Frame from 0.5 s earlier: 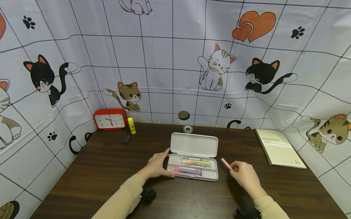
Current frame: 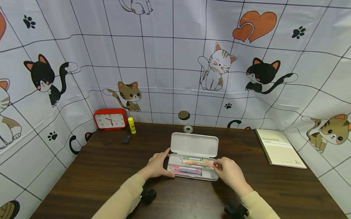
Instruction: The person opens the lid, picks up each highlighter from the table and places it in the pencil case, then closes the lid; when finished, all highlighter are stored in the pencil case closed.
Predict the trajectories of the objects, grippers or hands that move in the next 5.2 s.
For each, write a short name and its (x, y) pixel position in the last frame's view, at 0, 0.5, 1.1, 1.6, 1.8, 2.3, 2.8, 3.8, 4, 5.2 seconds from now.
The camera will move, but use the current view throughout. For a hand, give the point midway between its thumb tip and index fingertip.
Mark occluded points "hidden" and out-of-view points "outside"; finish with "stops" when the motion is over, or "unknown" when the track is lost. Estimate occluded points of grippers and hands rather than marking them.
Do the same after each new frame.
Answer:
pink highlighter: (214, 167) (196, 168) (182, 170) (182, 170) (182, 171) (184, 171) (187, 172) stops
white hinged pencil case: (194, 157) (194, 157) (194, 157) (194, 157) (194, 157) (194, 157) (194, 157) (194, 157) (194, 157) (193, 165)
right hand: (211, 167) (195, 168) (180, 170) (179, 170) (179, 171) (184, 165) (206, 155) (213, 154) stops

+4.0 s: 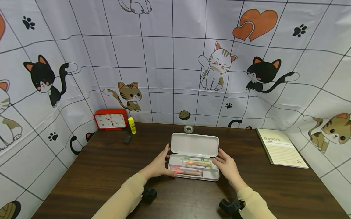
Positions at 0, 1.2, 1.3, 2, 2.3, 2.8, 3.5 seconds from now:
white hinged pencil case: (194, 157) (193, 165) stops
right hand: (214, 154) (214, 154) (213, 155) (208, 164) stops

